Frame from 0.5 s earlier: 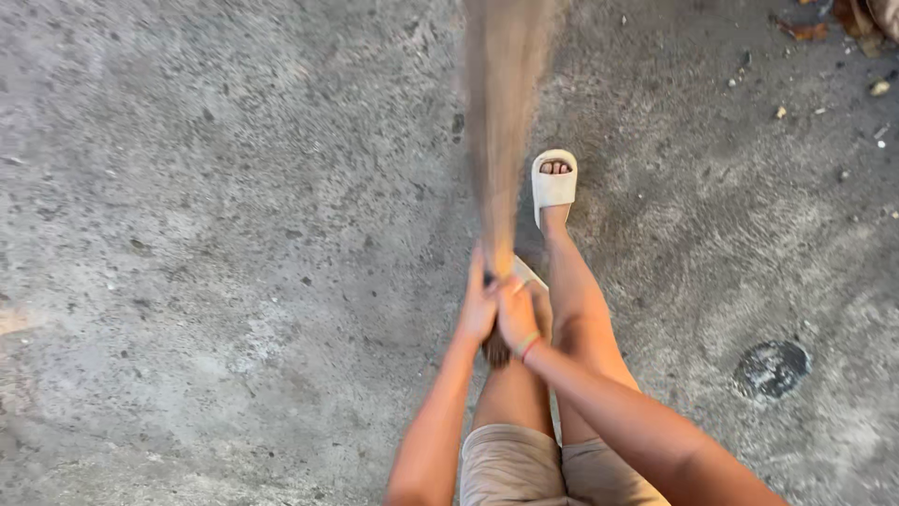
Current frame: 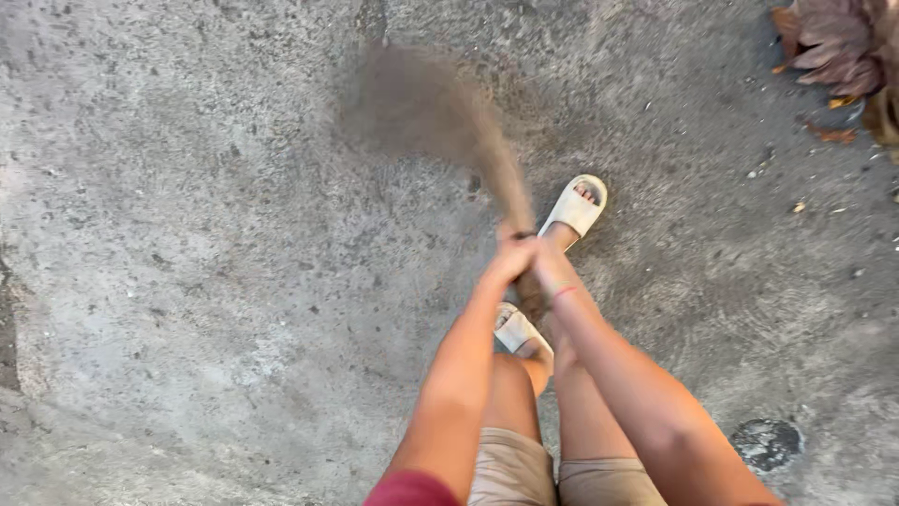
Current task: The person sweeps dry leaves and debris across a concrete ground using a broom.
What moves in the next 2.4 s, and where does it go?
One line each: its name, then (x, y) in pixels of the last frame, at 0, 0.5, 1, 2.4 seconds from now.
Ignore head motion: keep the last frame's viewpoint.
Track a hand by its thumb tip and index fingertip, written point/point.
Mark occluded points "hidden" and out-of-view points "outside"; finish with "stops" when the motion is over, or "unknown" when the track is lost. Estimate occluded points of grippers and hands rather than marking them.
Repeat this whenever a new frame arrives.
brown stick broom: (480, 148) (578, 91) outside (644, 146)
left hand: (542, 237)/(528, 221) (627, 300)/(577, 251) (822, 294)/(829, 196) (615, 88)/(601, 105)
right hand: (531, 238)/(515, 254) (603, 304)/(593, 311) (790, 285)/(763, 275) (597, 110)/(582, 91)

